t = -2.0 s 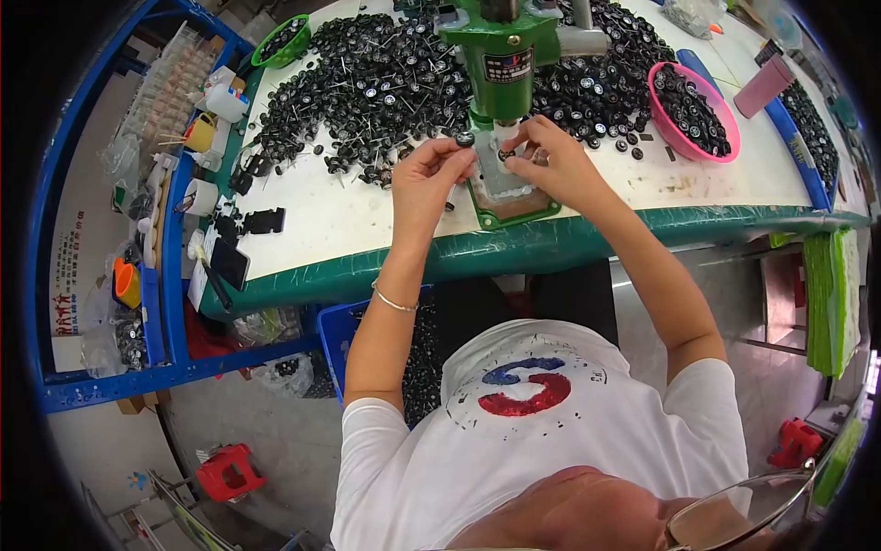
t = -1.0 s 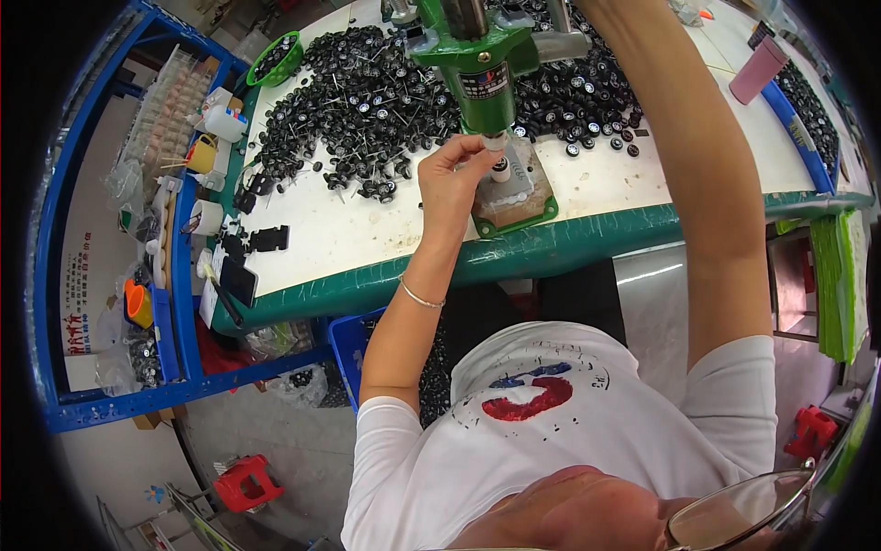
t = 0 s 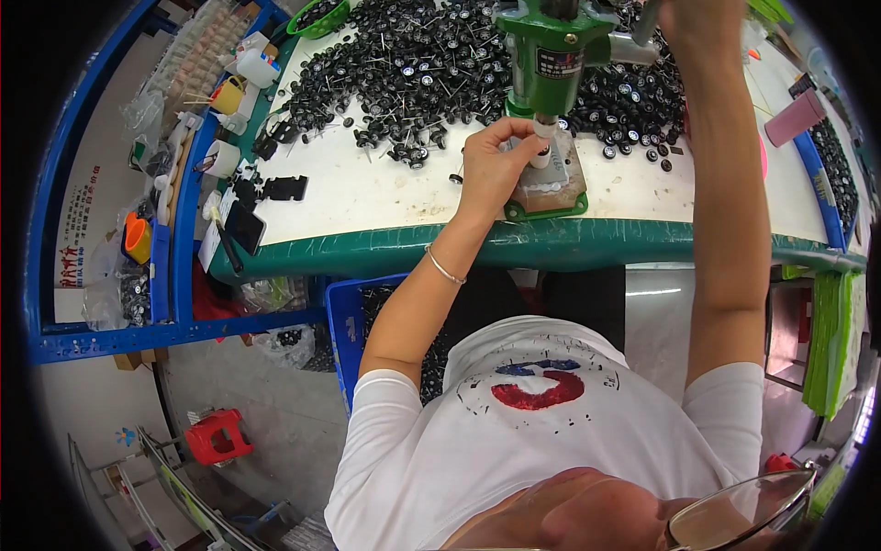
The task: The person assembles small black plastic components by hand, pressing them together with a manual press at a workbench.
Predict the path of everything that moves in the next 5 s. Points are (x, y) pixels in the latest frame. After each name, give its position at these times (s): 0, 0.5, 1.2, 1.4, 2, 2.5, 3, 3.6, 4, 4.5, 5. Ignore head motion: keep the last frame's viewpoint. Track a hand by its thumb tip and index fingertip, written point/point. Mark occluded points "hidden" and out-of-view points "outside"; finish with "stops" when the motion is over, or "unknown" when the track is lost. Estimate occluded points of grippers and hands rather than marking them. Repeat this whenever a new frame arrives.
black wheel with metal axle: (540, 142) (471, 153) (460, 163) (460, 163) (460, 163) (460, 163) (460, 163) (460, 163) hidden hidden hidden
small black wheel: (542, 150) (463, 183) (453, 177) (453, 177) (453, 177) (453, 177) (453, 177) (453, 177) hidden hidden hidden
black wheel with metal axle: hidden hidden hidden hidden hidden hidden hidden (438, 115) (532, 132) (536, 137) (541, 139)
small black wheel: hidden hidden (612, 147) (608, 137) (539, 144) (541, 147) stops
left hand: (544, 142)/(542, 136) (464, 154)/(458, 154) (431, 140)/(429, 139) (429, 137)/(429, 134) (434, 137)/(436, 134) (440, 136)/(440, 134) (442, 140)/(444, 137) (442, 112)/(442, 109) (533, 139)/(530, 132) (543, 141)/(542, 131) (545, 139)/(547, 127)

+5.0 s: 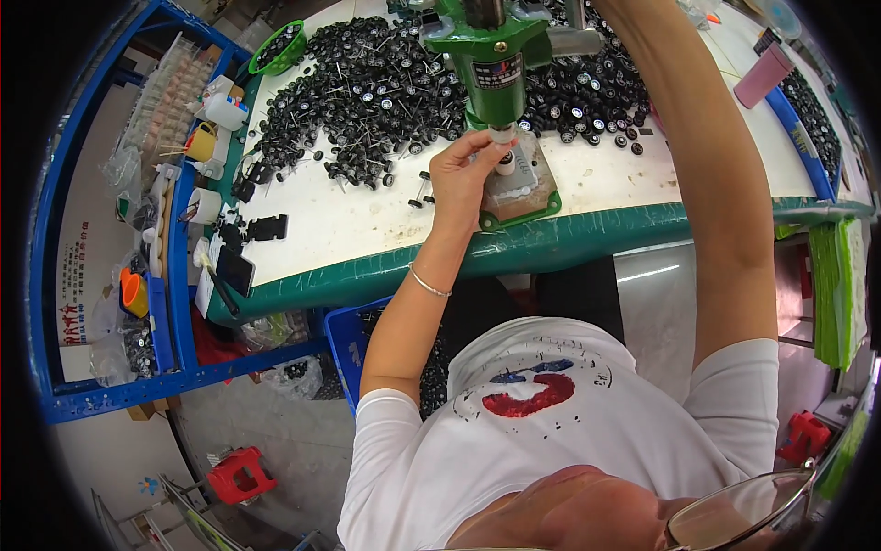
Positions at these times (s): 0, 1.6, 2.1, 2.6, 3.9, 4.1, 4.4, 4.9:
metal press lever with red knob: (575, 12) (603, 25) outside (570, 5) stops
black wheel with metal axle: (501, 146) (511, 152) (433, 166) hidden hidden hidden hidden hidden
black wheel with metal axle: hidden hidden hidden hidden (379, 173) (370, 173) (409, 159) (501, 141)
small black wheel: hidden hidden hidden hidden hidden (552, 144) (505, 156) (506, 159)
left hand: (506, 146)/(505, 133) (508, 153)/(505, 145) (437, 174)/(431, 168) (449, 184)/(447, 157) (386, 180)/(378, 176) (385, 164)/(385, 163) (413, 167)/(408, 148) (499, 154)/(499, 145)

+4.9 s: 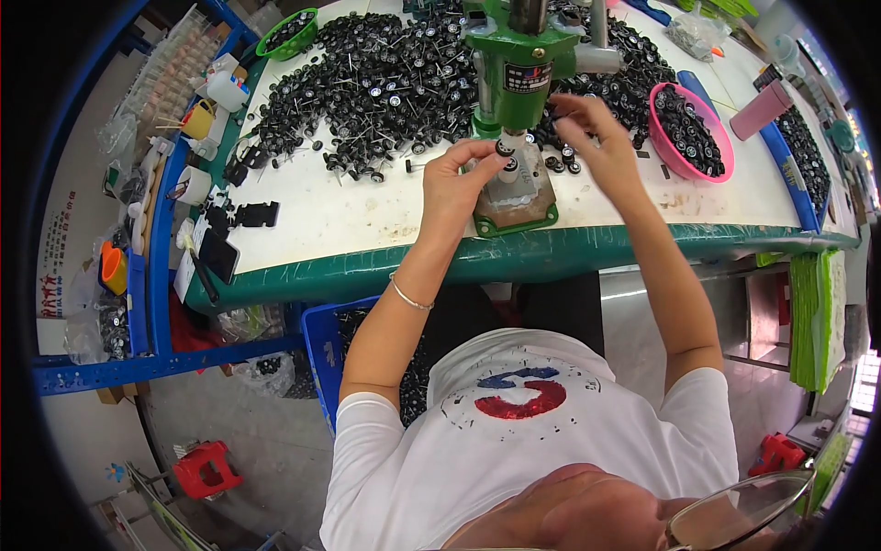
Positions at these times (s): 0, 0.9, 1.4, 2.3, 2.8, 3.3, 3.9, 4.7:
metal press lever with red knob: (599, 22) (624, 47) (642, 59) (688, 61) (637, 54) (605, 29) (594, 34) (594, 34)
black wheel with metal axle: (505, 149) (508, 155) (506, 158) (504, 159) (511, 156) (511, 156) (446, 197) (446, 197)
small black wheel: (509, 165) (509, 165) (509, 165) (509, 165) (509, 165) (509, 169) (437, 211) (437, 211)
black wheel with metal axle: hidden hidden hidden hidden hidden hidden (405, 162) (425, 162)
small black wheel: hidden hidden hidden hidden hidden hidden (548, 162) (509, 164)
left hand: (503, 161)/(504, 152) (508, 157)/(506, 151) (503, 160)/(500, 155) (498, 163)/(499, 154) (510, 152)/(510, 142) (505, 154)/(503, 147) (426, 163)/(407, 179) (421, 170)/(420, 164)

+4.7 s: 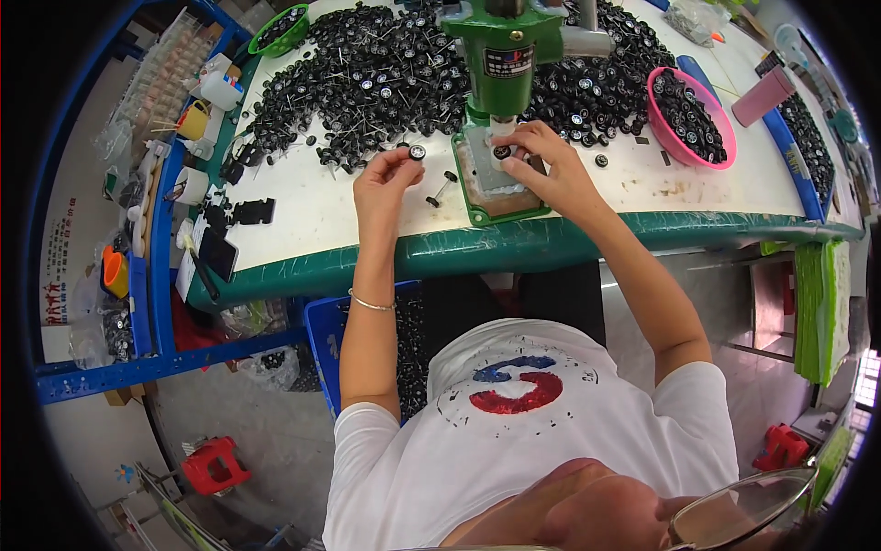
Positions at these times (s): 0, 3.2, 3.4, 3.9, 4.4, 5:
black wheel with metal axle: (416, 153) (413, 160) (407, 170) (407, 170) hidden hidden
small black wheel: (502, 152) hidden (398, 186) (398, 186) hidden hidden
black wheel with metal axle: hidden hidden (396, 150) (399, 147) (447, 130) (492, 140)
small black wheel: hidden hidden (556, 154) (510, 137) (497, 149) (500, 153)
left hand: (413, 161)/(412, 155) (413, 165)/(407, 164) (401, 157)/(397, 154) (398, 144)/(397, 147) (448, 144)/(449, 134) (497, 143)/(495, 136)
right hand: (510, 164)/(499, 145) (604, 16)/(590, 19) (556, 162)/(553, 146) (512, 148)/(508, 125) (494, 161)/(496, 141) outside

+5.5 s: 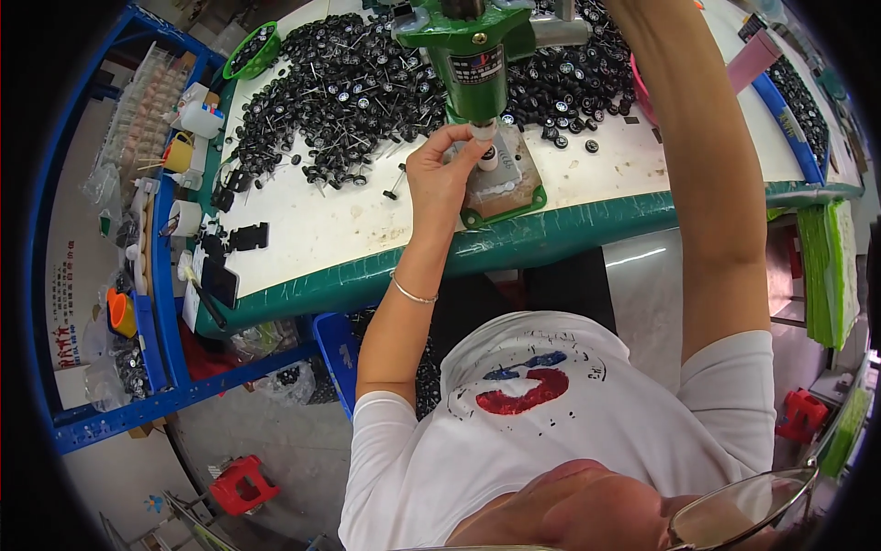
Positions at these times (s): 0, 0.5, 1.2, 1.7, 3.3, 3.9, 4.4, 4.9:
metal press lever with red knob: (577, 3) (604, 11) outside (558, 3) (565, 5) outside outside (573, 0)
black wheel with metal axle: (483, 142) (489, 140) (410, 160) hidden hidden hidden hidden hidden
small black wheel: (489, 154) (489, 154) (393, 174) hidden hidden hidden hidden hidden
black wheel with metal axle: hidden hidden hidden (390, 144) (490, 139) (486, 145) (462, 139) hidden
left hand: (486, 141)/(483, 134) (491, 143)/(490, 135) (415, 164)/(411, 160) (395, 144)/(394, 143) (493, 138)/(492, 129) (490, 146)/(489, 139) (462, 137)/(459, 131) (393, 148)/(390, 148)

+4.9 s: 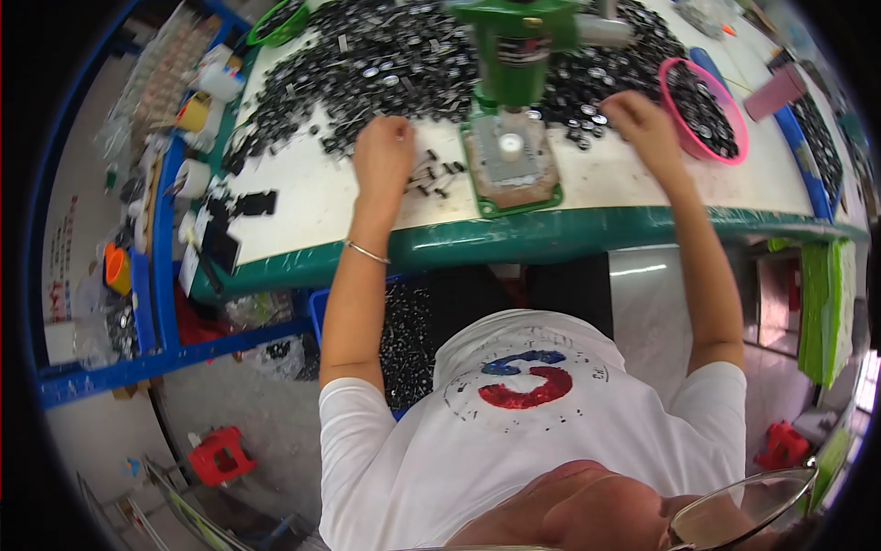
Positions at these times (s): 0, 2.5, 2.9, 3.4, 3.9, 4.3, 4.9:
metal press lever with red knob: (606, 8) hidden (658, 31) (603, 2) (617, 11) (597, 1) (597, 1)
black wheel with metal axle: hidden (506, 137) (509, 136) (507, 133) (463, 164) hidden hidden
left hand: (410, 132)/(407, 132) (508, 138)/(508, 127) (510, 137)/(509, 126) (503, 131)/(503, 120) (463, 180)/(448, 150) (399, 256)/(394, 227) (368, 170)/(353, 152)

